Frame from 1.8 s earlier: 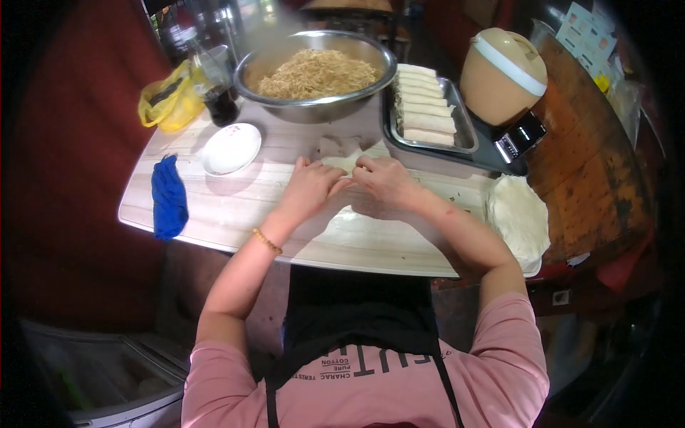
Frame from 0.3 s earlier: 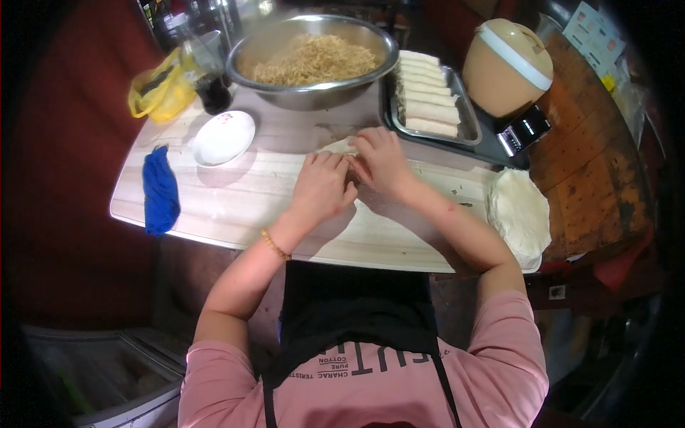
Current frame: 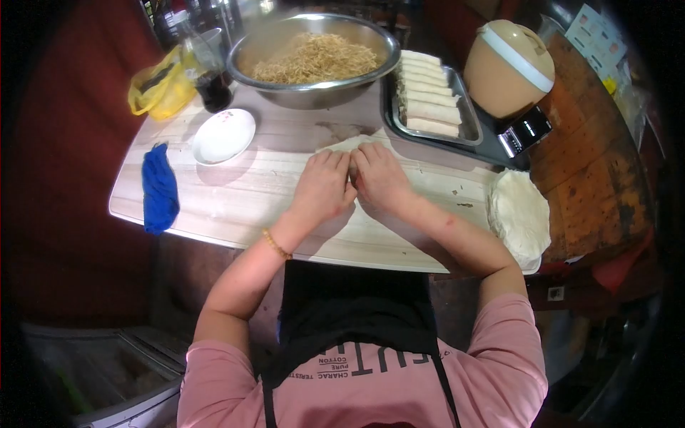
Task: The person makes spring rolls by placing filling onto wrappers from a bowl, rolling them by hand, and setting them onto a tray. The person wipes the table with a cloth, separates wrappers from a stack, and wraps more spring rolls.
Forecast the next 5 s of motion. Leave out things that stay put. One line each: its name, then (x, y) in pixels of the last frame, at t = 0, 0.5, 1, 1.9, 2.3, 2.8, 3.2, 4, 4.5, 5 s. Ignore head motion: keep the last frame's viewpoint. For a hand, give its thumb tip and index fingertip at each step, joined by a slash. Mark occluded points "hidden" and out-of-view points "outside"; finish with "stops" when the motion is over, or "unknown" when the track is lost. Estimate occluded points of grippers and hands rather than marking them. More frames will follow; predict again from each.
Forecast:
spring roll in thin white wrapper: (351, 150) (348, 154) (345, 148) (343, 143) (342, 136) (326, 134) (326, 132) (215, 130) (215, 125) (347, 187)
left hand: (348, 180)/(349, 156) (335, 162)/(342, 149) (335, 150)/(334, 140) (331, 147)/(330, 147) (323, 149)/(322, 138) (314, 170)/(308, 130) (248, 195)/(240, 172) (249, 199)/(246, 184) (250, 199)/(248, 184) (324, 209)/(327, 187)
right hand: (358, 172)/(357, 161) (357, 162)/(355, 147) (360, 154)/(355, 142) (358, 153)/(357, 139) (359, 146)/(353, 122) (341, 141)/(341, 123) (330, 140)/(337, 127) (217, 134)/(221, 119) (221, 130)/(230, 117) (360, 195)/(366, 182)

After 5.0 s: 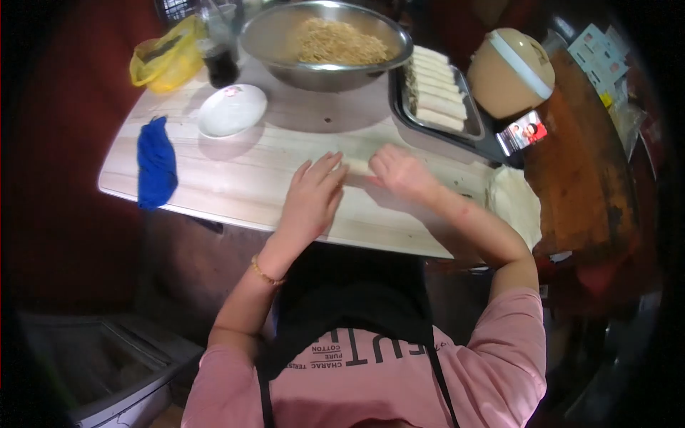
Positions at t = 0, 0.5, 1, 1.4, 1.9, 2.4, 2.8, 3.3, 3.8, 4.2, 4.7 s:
spring roll in thin white wrapper: (360, 168) (379, 206) (378, 192) (381, 192) (380, 193) (380, 191) (380, 193) (380, 193) (381, 194) (380, 194) (378, 189)
left hand: (337, 187)/(344, 166) (364, 211)/(375, 197) (370, 185)/(369, 172) (372, 184)/(370, 169) (371, 186)/(372, 170) (372, 187)/(371, 169) (373, 188)/(371, 171) (373, 187)/(372, 170) (371, 187)/(371, 172) (375, 184)/(377, 177) (374, 179)/(372, 176)
right hand: (371, 177)/(379, 164) (390, 229)/(390, 201) (382, 205)/(390, 174) (377, 211)/(395, 172) (374, 214)/(394, 171) (375, 213)/(394, 170) (376, 214)/(396, 170) (375, 214)/(396, 170) (378, 211)/(394, 172) (392, 197)/(390, 178) (390, 189)/(388, 179)

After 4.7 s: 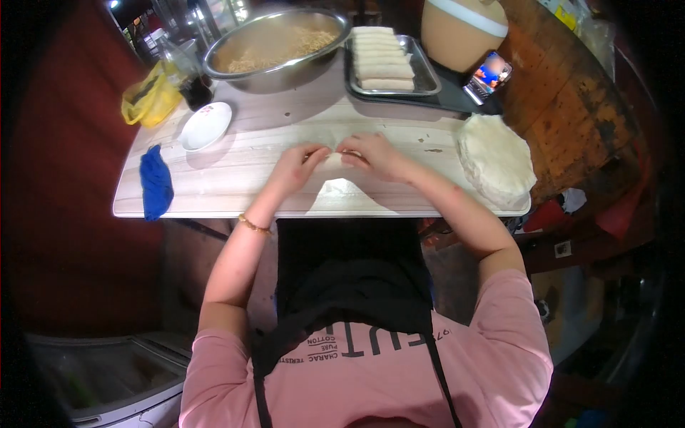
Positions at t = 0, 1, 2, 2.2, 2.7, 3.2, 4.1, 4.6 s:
spring roll in thin white wrapper: (333, 160) (333, 148) (331, 147) (334, 146) stops
left hand: (325, 151)/(325, 150) (317, 159)/(318, 142) (322, 157)/(320, 140) (325, 156)/(319, 138) (335, 146)/(328, 135) stops
right hand: (343, 158)/(342, 150) (343, 158)/(340, 136) (344, 145)/(343, 127) (349, 143)/(347, 125) (341, 149)/(343, 131) (340, 142)/(344, 131) (342, 137)/(340, 130) (340, 142)/(333, 126)

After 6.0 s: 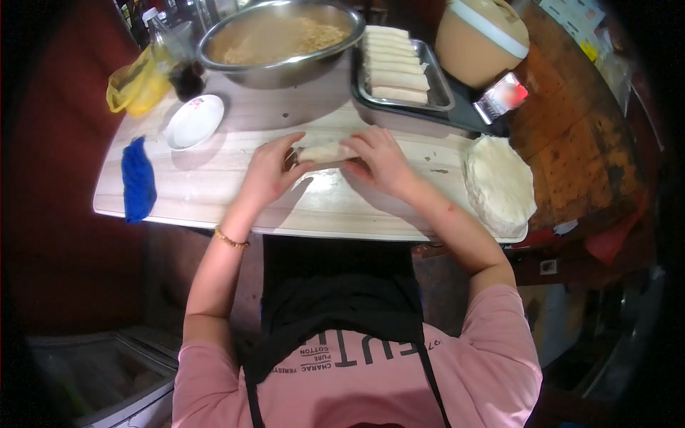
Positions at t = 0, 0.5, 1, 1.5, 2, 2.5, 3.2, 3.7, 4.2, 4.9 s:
spring roll in thin white wrapper: (325, 154) (332, 164) (332, 165) (333, 167) (331, 167) (316, 171) (323, 164) (316, 153) (284, 28) (288, 25)
left hand: (306, 158)/(301, 133) (309, 177)/(314, 152) (310, 177)/(314, 154) (310, 165)/(311, 157) (312, 165)/(311, 160) (307, 153)/(305, 152) (311, 175)/(308, 139) (307, 155)/(290, 129) (273, 53)/(251, 17) (259, 31)/(258, 33)
right hand: (348, 162)/(342, 139) (364, 168)/(356, 150) (359, 166)/(356, 153) (358, 157)/(357, 152) (351, 159)/(343, 151) (326, 168)/(327, 160) (320, 142)/(325, 150) (319, 129)/(315, 136) (296, 1)/(292, 13) outside/(291, 1)

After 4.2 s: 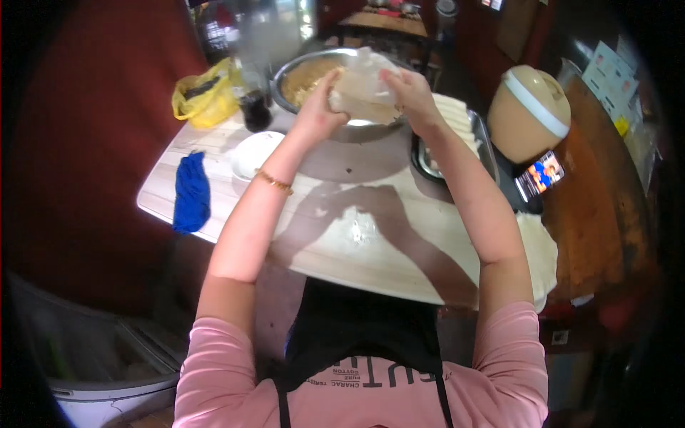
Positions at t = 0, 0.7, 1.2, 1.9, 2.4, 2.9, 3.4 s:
spring roll in thin white wrapper: (365, 91) (363, 83) (358, 62) (343, 93) (355, 83) (346, 87) (172, 26)
left hand: (353, 114)/(335, 71) (336, 83)/(334, 84) (325, 56)/(324, 72) (327, 85)/(339, 78) (334, 80)/(326, 68) (345, 88)/(351, 60) (167, 28)/(159, 25)
right hand: (380, 68)/(374, 78) (375, 54)/(368, 59) (378, 38)/(372, 48) (353, 96)/(349, 87) (372, 76)/(372, 71) (339, 81)/(331, 70) (409, 118)/(390, 92)

